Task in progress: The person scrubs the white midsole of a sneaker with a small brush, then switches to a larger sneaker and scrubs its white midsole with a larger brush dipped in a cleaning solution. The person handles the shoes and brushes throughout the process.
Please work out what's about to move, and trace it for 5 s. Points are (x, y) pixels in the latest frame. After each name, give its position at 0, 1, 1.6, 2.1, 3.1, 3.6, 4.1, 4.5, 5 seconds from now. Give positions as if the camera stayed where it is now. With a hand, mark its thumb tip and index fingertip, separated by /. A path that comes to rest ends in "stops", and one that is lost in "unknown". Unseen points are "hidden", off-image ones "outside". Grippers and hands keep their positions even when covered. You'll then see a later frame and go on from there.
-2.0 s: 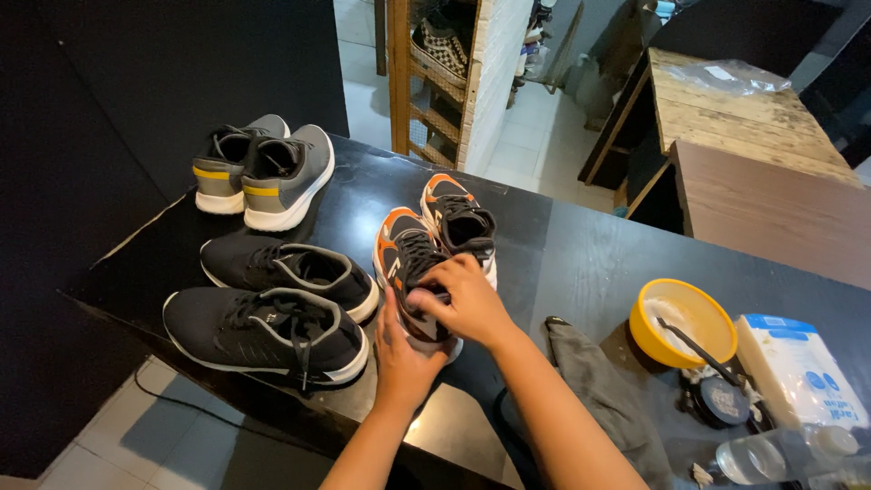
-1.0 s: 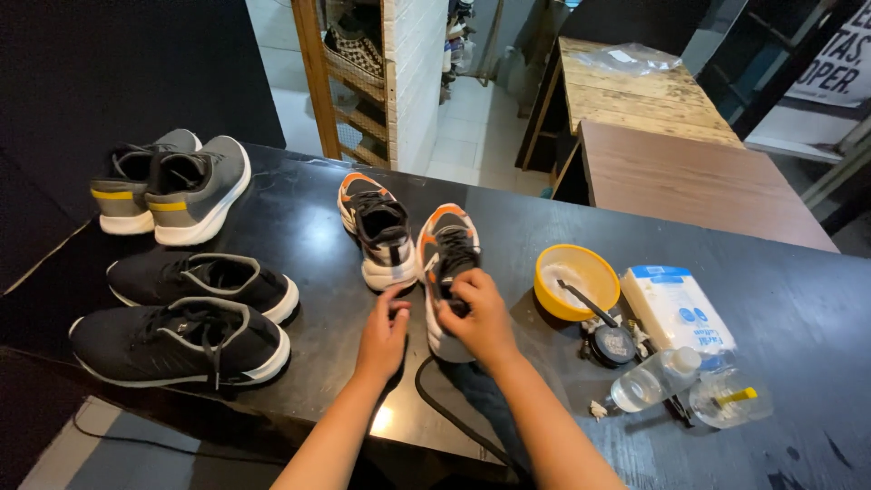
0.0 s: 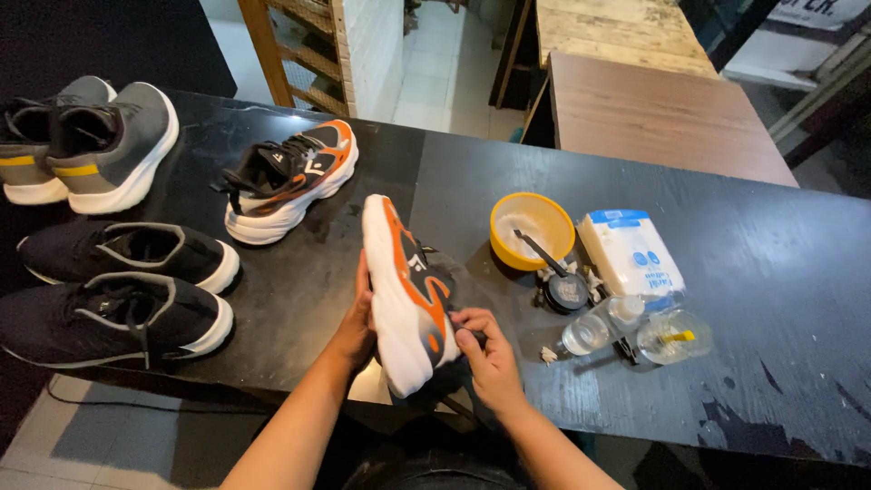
orange, black and white sneaker: (408, 297) (412, 296) (413, 296) (405, 295) (412, 300) (414, 301) (412, 301) (401, 301) (393, 333)
black long-handled brush: (540, 252) (540, 252) (540, 252) (520, 231) (502, 271) (499, 269) (513, 294) stops
yellow plastic bowl: (532, 230) (532, 230) (532, 230) (533, 223) (513, 262) stops
left hand: (365, 294)/(367, 250) (387, 300)/(362, 251) (384, 303)/(360, 249) (373, 293)/(347, 251) (389, 291)/(352, 234) (386, 296)/(360, 249) (384, 295)/(357, 246) (376, 280)/(349, 243) (419, 319)/(367, 248)
right hand: (463, 333)/(462, 339) (465, 342)/(460, 342) (465, 340)/(464, 319) (513, 259)/(512, 251) (504, 309)/(504, 303) (531, 280)/(519, 275) (534, 314)/(524, 303) stops

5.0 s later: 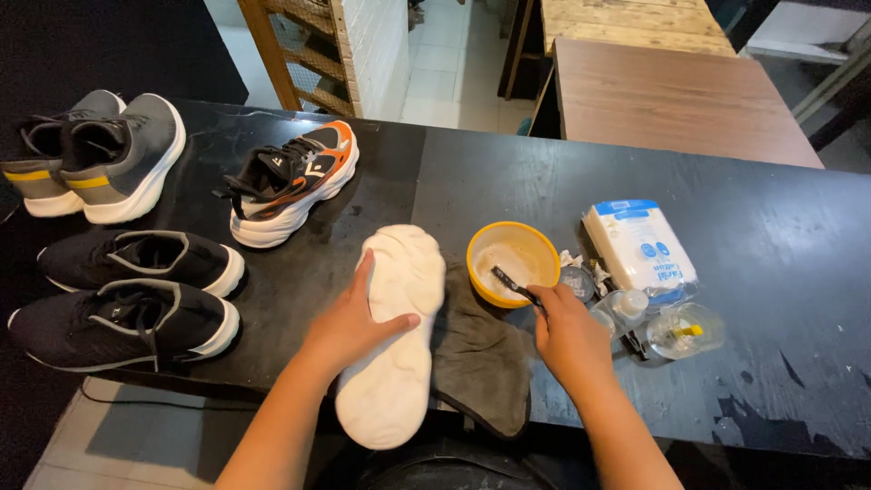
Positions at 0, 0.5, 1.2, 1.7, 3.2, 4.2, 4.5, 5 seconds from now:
orange, black and white sneaker: (395, 333) (434, 345) (407, 320) (412, 315) (420, 305) (433, 314) stops
black long-handled brush: (520, 289) (529, 290) (520, 270) (528, 301) (441, 310) (538, 293) stops
clear plastic bottle with white cap: (618, 313) (618, 313) (618, 313) (618, 313) (618, 313) (618, 313) (633, 290) (597, 221)
left hand: (419, 320)/(368, 249) (397, 332)/(377, 295) (394, 429)/(362, 326) (405, 382)/(359, 322) (414, 366)/(383, 317) (425, 376)/(394, 329) (426, 362)/(395, 328) (428, 386)/(390, 320)
right hand: (537, 313)/(531, 298) (548, 313)/(541, 295) (538, 292)/(532, 275) (546, 323)/(537, 302) (413, 321)/(437, 316) (596, 304)/(635, 260) (608, 287)/(635, 256) (584, 204)/(612, 171)

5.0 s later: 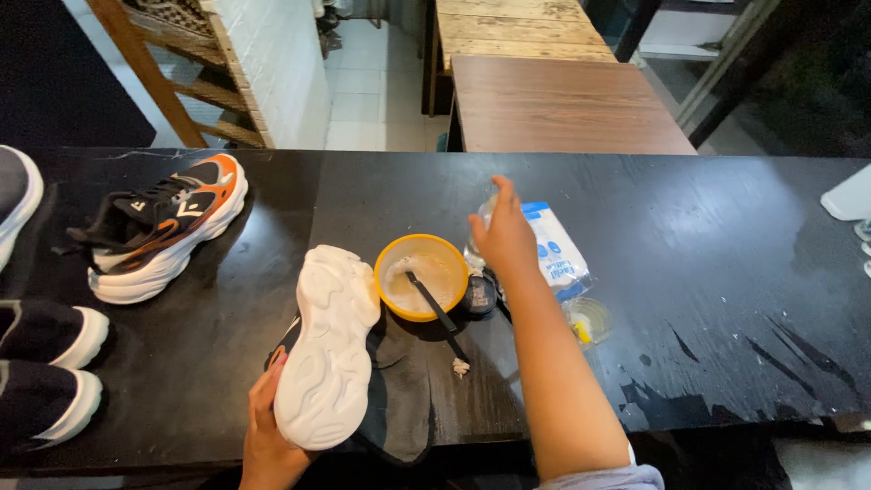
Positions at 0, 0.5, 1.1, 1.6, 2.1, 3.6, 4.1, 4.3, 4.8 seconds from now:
black long-handled brush: (435, 310) (435, 310) (412, 273) (428, 286) (445, 290) (340, 350) (369, 293) (349, 337) (369, 295)
left hand: (334, 428)/(278, 365) (320, 411)/(281, 358) (345, 429)/(288, 365) (345, 436)/(289, 367) (339, 426)/(284, 363) (347, 421)/(297, 364) (348, 420)/(296, 364) (346, 415)/(297, 363) (343, 417)/(295, 356)
right hand: (473, 215)/(495, 181) (464, 231)/(478, 196) (435, 292)/(424, 281) (466, 292)/(458, 293) (461, 302)/(453, 284) (308, 393)/(326, 377) (335, 308)/(351, 309) (315, 372)/(331, 359) (337, 317)/(353, 311)

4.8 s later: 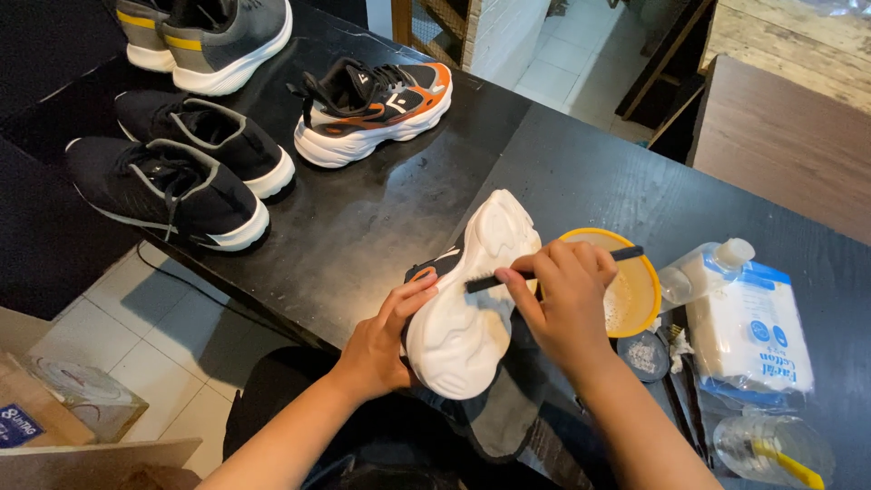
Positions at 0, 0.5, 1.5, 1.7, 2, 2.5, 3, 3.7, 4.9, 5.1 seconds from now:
black long-handled brush: (550, 269) (503, 315) (517, 303) (531, 285) (506, 310) (561, 270) (511, 312) (521, 305) (500, 308) (541, 284)
right hand: (500, 273)/(516, 276) (453, 335)/(468, 331) (481, 308)/(485, 298) (490, 288)/(498, 282) (459, 326)/(471, 318) (511, 267)/(523, 266) (461, 324)/(472, 317) (471, 314)/(482, 308) (456, 325)/(454, 316) (504, 292)/(496, 286)

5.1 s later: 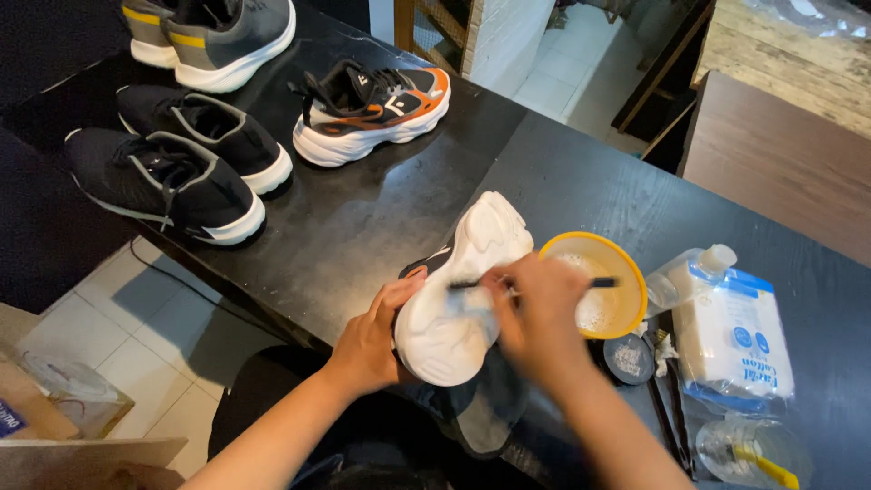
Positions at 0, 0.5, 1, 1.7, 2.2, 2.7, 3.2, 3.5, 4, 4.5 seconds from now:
black long-handled brush: (531, 284) (496, 302) (534, 275) (532, 278) (496, 302) (548, 270) (493, 305) (508, 300) (518, 286) (529, 287)
right hand: (494, 291)/(487, 285) (453, 321)/(453, 311) (495, 275)/(492, 267) (492, 280)/(490, 275) (456, 324)/(454, 314) (502, 275)/(502, 266) (454, 320)/(452, 312) (465, 313)/(461, 304) (479, 299)/(473, 289) (489, 297)/(484, 293)

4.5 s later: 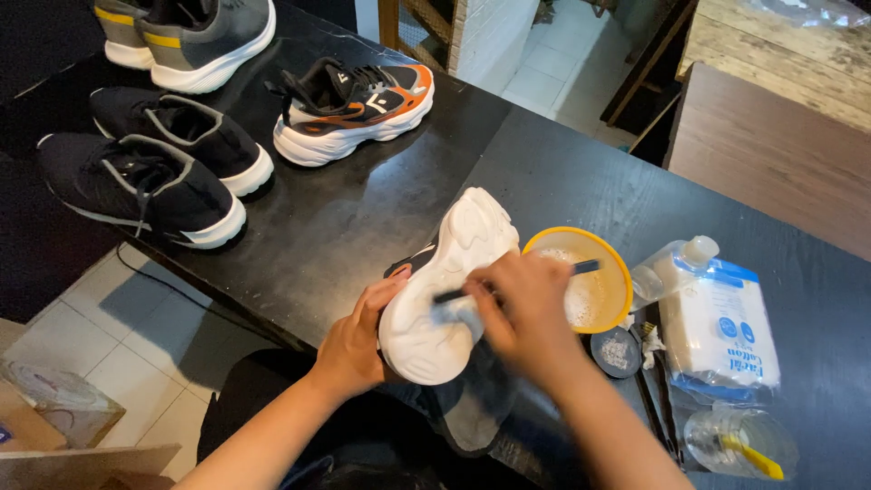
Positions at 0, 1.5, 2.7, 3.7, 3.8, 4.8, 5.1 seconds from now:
black long-handled brush: (513, 283) (473, 310) (517, 278) (545, 286) (556, 283) (477, 317) (517, 288)
left hand: (426, 363)/(405, 283) (426, 360)/(403, 280) (423, 369)/(398, 284) (414, 363)/(392, 279) (416, 362)/(393, 281) (421, 362)/(393, 269) (421, 371)/(398, 275)
right hand: (473, 294)/(468, 289) (433, 323)/(429, 313) (476, 282)/(475, 274) (584, 304)/(571, 294) (591, 301)/(578, 294) (433, 332)/(450, 336) (476, 297)/(484, 301)

